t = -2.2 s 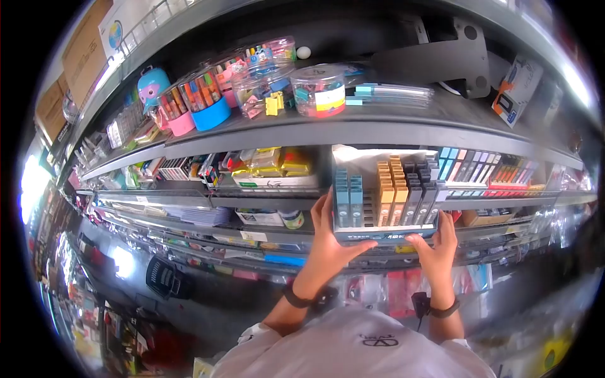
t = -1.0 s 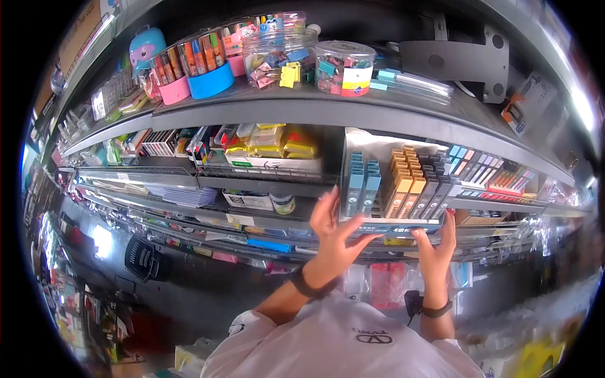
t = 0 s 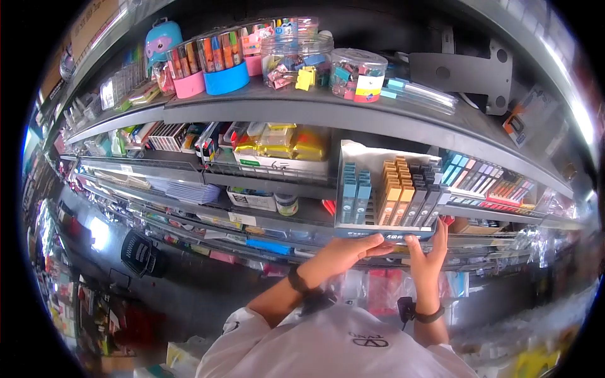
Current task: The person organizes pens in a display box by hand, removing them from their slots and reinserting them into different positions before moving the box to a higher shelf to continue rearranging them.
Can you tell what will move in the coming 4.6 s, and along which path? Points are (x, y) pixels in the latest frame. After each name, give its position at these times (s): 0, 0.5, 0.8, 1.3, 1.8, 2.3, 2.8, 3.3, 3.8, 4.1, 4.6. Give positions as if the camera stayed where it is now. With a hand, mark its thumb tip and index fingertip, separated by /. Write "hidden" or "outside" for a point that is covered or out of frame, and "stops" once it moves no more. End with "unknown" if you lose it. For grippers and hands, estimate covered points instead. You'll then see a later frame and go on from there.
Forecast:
blue rectangular pen: (362, 203) (368, 204) (369, 203) (358, 201) (361, 203) (364, 202) (401, 176) (386, 178) (382, 185) (381, 194) (381, 188)
blue rectangular pen: (365, 183) (373, 184) hidden hidden hidden hidden (367, 203) (365, 202) stops
right hand: (407, 236)/(433, 213) (399, 216)/(400, 203) (364, 203)/(370, 186) (362, 199)/(369, 186) (368, 198)/(370, 184) (373, 195)/(376, 182) (423, 166)/(435, 151) (398, 168)/(402, 155) (392, 175)/(394, 165) (389, 187)/(392, 178) (388, 186)/(389, 175)

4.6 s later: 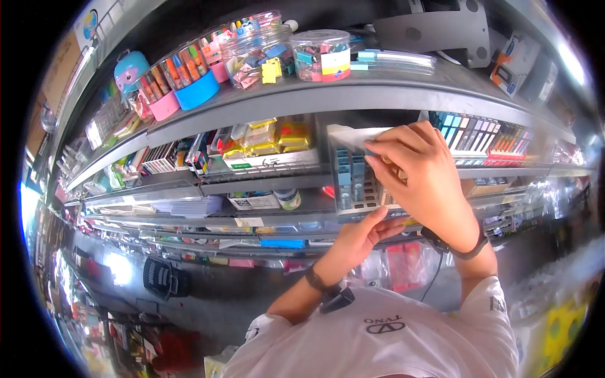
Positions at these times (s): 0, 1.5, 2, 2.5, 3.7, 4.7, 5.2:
right hand: (377, 162)/(377, 150) (391, 168)/(375, 145) (381, 169)/(368, 148) (375, 153)/(372, 142) (376, 146)/(377, 139) (380, 160)/(382, 157) (378, 150)/(377, 144)

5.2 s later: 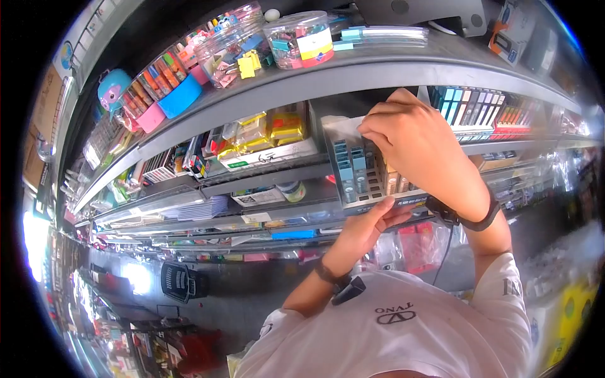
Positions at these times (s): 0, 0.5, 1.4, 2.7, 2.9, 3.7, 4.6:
blue rectangular pen: (369, 152) (363, 145) (372, 130) (373, 141) stops
blue rectangular pen: (360, 174) (363, 171) (356, 174) (370, 155) (370, 155) stops
blue rectangular pen: (357, 155) (361, 154) hidden (365, 165) stops
right hand: (375, 134)/(373, 127) (372, 153)/(371, 134) (366, 167)/(363, 152) (383, 143)/(382, 129) (382, 146)/(381, 131) (379, 150)/(378, 137) (386, 156)/(376, 140)

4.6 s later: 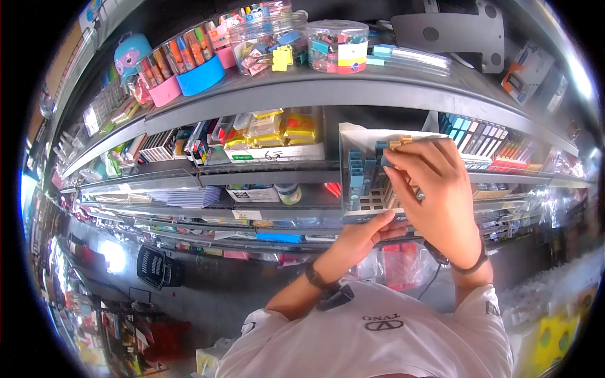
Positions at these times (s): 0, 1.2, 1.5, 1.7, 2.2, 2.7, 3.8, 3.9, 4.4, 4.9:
blue rectangular pen: (380, 154) (382, 152) (385, 147) (386, 146) (384, 143) (386, 142) hidden hidden hidden hidden
right hand: (399, 171)/(393, 155) (389, 177)/(388, 157) (392, 173)/(392, 157) (390, 169)/(390, 154) (386, 176)/(380, 155) (382, 180)/(374, 157) (390, 166)/(384, 152) (387, 169)/(381, 155) (388, 168)/(384, 154) (386, 164)/(383, 151)

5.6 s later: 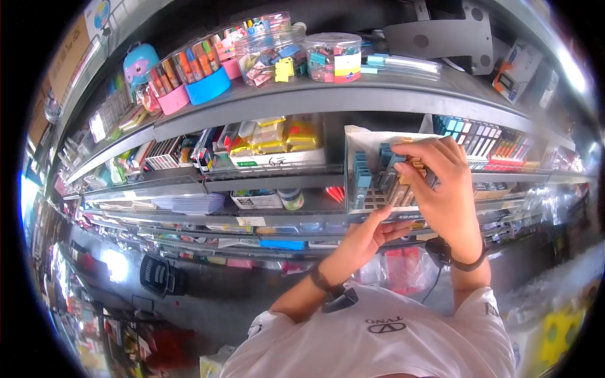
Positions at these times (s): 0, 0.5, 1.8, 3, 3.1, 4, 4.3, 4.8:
blue rectangular pen: (390, 173) (387, 177) (386, 171) (384, 170) (383, 169) (383, 166) (380, 167) (384, 157)
right hand: (404, 167)/(401, 150) (401, 174)/(396, 157) (396, 181)/(389, 156) (401, 191)/(393, 158) (399, 190)/(390, 158) (389, 167)/(387, 150) (388, 169)/(386, 155) (373, 183)/(379, 163)

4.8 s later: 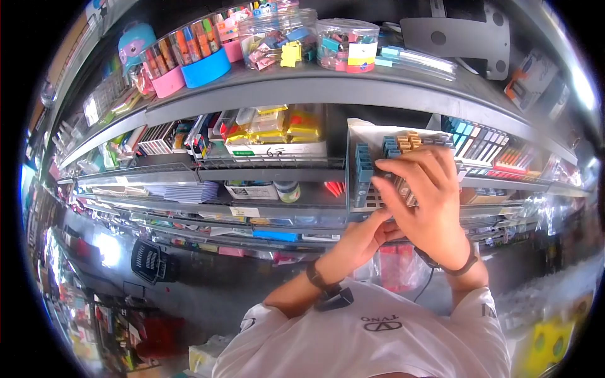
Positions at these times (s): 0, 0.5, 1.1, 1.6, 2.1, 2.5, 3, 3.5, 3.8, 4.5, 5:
blue rectangular pen: hidden (367, 175) (377, 168) (402, 178) (394, 180) (393, 181) (387, 184) (393, 180) stops
right hand: (380, 184)/(388, 164) (364, 183)/(374, 167) (382, 167)/(387, 147) (412, 169)/(420, 151) (396, 180)/(403, 161) (394, 179)/(402, 160) (391, 183)/(396, 164) (413, 180)/(403, 160) (415, 185)/(405, 161) (410, 189)/(405, 167) (404, 177)/(399, 161)

